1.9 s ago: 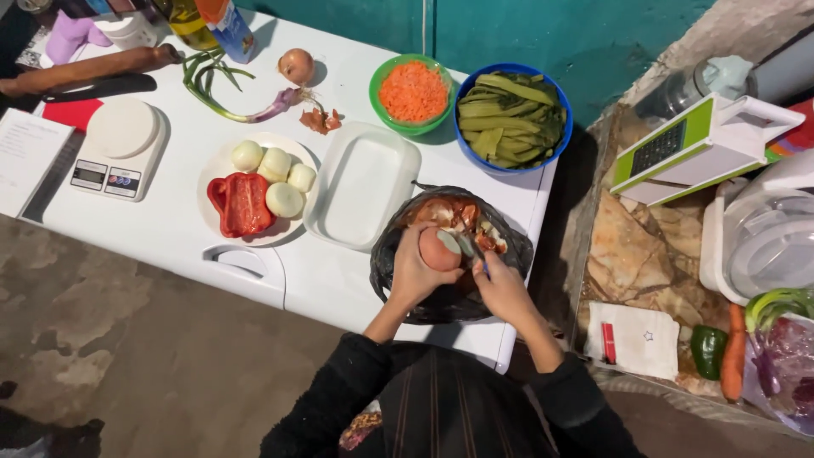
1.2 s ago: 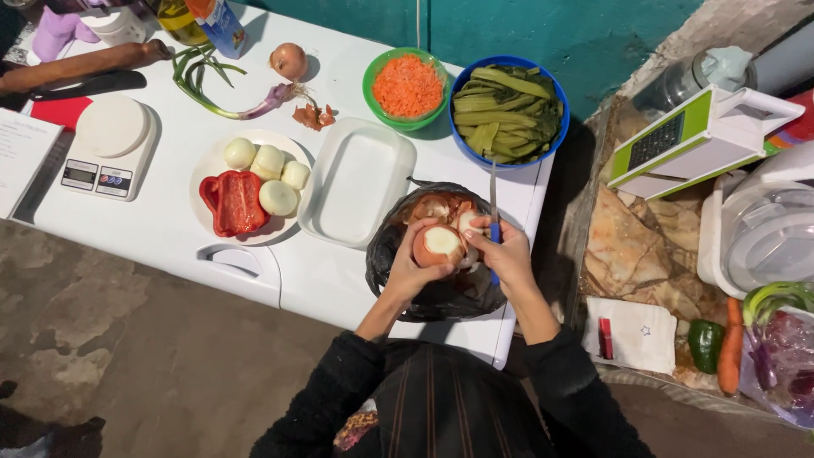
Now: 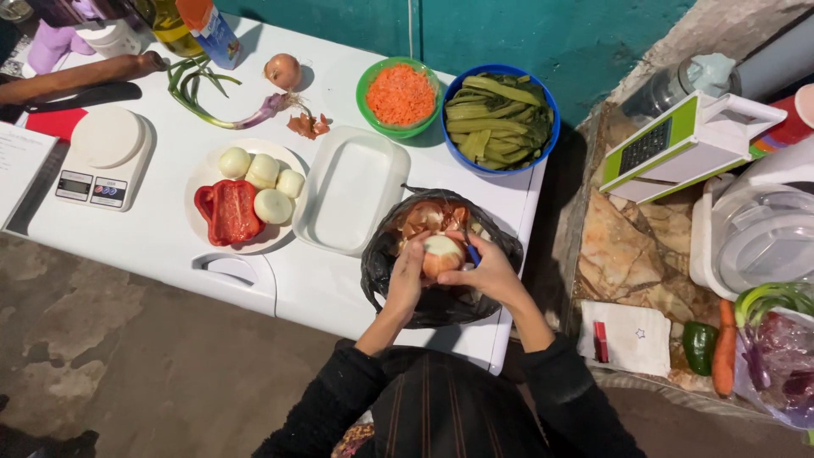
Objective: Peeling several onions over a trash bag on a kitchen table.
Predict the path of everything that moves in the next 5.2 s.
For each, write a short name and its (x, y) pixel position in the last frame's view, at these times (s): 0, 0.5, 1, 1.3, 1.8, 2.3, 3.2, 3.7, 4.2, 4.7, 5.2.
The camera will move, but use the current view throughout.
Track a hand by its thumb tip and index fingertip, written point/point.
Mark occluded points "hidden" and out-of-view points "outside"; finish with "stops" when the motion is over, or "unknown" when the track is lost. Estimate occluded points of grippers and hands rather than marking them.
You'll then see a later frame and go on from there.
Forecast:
brown onion: (441, 257) (463, 251) (467, 263) (484, 254) (455, 258) (412, 238) (447, 249) (440, 253) (443, 258) (436, 250) (433, 254)
blue-handled knife: (469, 246) (491, 243) (496, 256) (519, 253) (504, 249) (504, 241) (489, 248) (481, 248) (495, 236) (473, 246) (452, 257)
left hand: (413, 242)/(428, 234) (441, 250)/(439, 233) (424, 220)/(422, 219) (445, 245)/(440, 212) (453, 248)/(452, 243) (404, 234)/(400, 232) (439, 247)/(439, 233) (464, 271)/(429, 227) (458, 274)/(444, 243) (435, 249)/(440, 247) (431, 247)/(439, 250)
right hand: (439, 276)/(444, 235) (454, 267)/(465, 233) (482, 275)/(478, 247) (470, 279)/(499, 233) (465, 277)/(476, 239) (477, 238)/(481, 224) (453, 268)/(462, 230) (461, 255)/(464, 238) (487, 235)/(493, 228) (466, 245)/(469, 230) (451, 259)/(454, 236)

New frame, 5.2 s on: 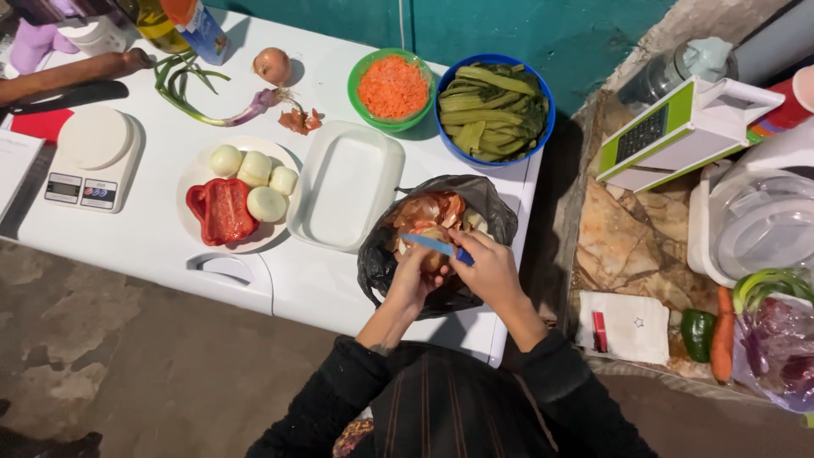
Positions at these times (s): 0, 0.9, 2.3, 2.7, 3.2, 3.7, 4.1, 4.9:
blue-handled knife: (450, 251) (510, 226) (467, 254) (463, 258) (459, 258) (458, 260) hidden hidden
left hand: (430, 241)/(437, 244) (442, 259)/(441, 244) (430, 241)/(425, 223) (443, 246)/(417, 208) (439, 238)/(431, 225) (454, 246)/(434, 227) (430, 230)/(450, 236) (425, 227)/(441, 226)
right hand: (450, 253)/(452, 230) (499, 214)/(502, 212) (468, 259)/(472, 243) (462, 273)/(477, 273) (455, 273)/(469, 276) (459, 269)/(470, 272) (449, 276)/(460, 271) (449, 272)/(461, 271)

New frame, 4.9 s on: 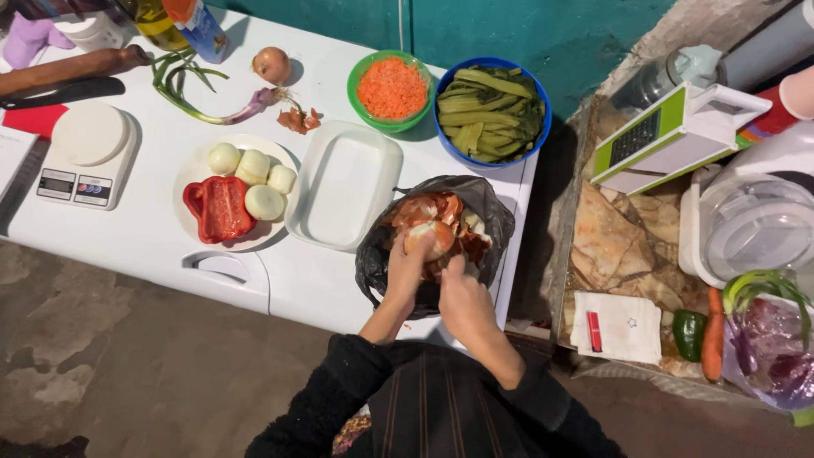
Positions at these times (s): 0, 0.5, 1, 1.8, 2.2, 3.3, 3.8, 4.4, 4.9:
brown onion: (429, 240) (435, 251) (440, 255) (438, 262) (415, 247) (422, 251) stops
blue-handled knife: hidden (453, 237) (445, 227) (452, 248) (485, 234) (452, 242) (448, 240) (459, 225) (458, 230)
left hand: (422, 228)/(437, 228) (431, 242)/(432, 235) (432, 244)/(440, 242) (427, 244)/(440, 248) (397, 227)/(425, 238) (432, 246)/(423, 241) (441, 252)/(430, 244) (453, 265)/(432, 235) (443, 254)/(426, 238)
right hand: (446, 273)/(457, 272) (435, 281)/(439, 231) (434, 282)/(445, 234) (436, 275)/(455, 257) (456, 251)/(470, 243) (443, 246)/(443, 233) (449, 249)/(445, 236) (458, 232)/(463, 222) (445, 225)/(448, 224)

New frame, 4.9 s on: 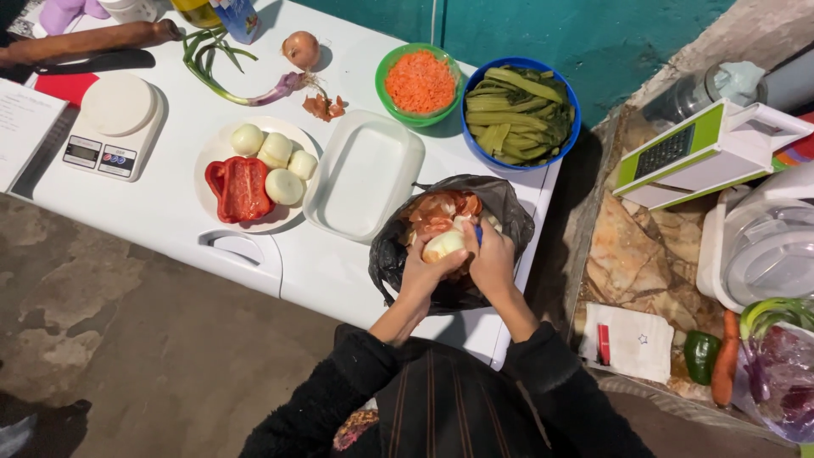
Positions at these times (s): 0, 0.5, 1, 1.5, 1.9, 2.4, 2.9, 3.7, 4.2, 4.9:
brown onion: (444, 249) (441, 252) (435, 252) (427, 249) (438, 245) (434, 246) (423, 238) (447, 250) stops
blue-handled knife: (478, 229) (502, 213) (531, 199) (494, 219) (479, 234) (491, 228) (492, 221) (470, 242) (482, 232) (469, 229)
left hand: (461, 252)/(444, 235) (446, 261)/(447, 230) (420, 245)/(441, 239) (409, 238)/(430, 236) (443, 259)/(429, 216) (429, 245)/(435, 229) (436, 250)/(413, 223) (456, 268)/(444, 227) (460, 265)/(450, 229) (442, 252)/(449, 234)
right hand: (466, 223)/(468, 222) (489, 210)/(496, 211) (510, 199)/(508, 206) (472, 219)/(483, 219) (447, 259)/(454, 227) (462, 237)/(470, 235) (463, 232)/(480, 214) (460, 249)/(468, 244) (467, 229)/(468, 229) (442, 284)/(452, 233)

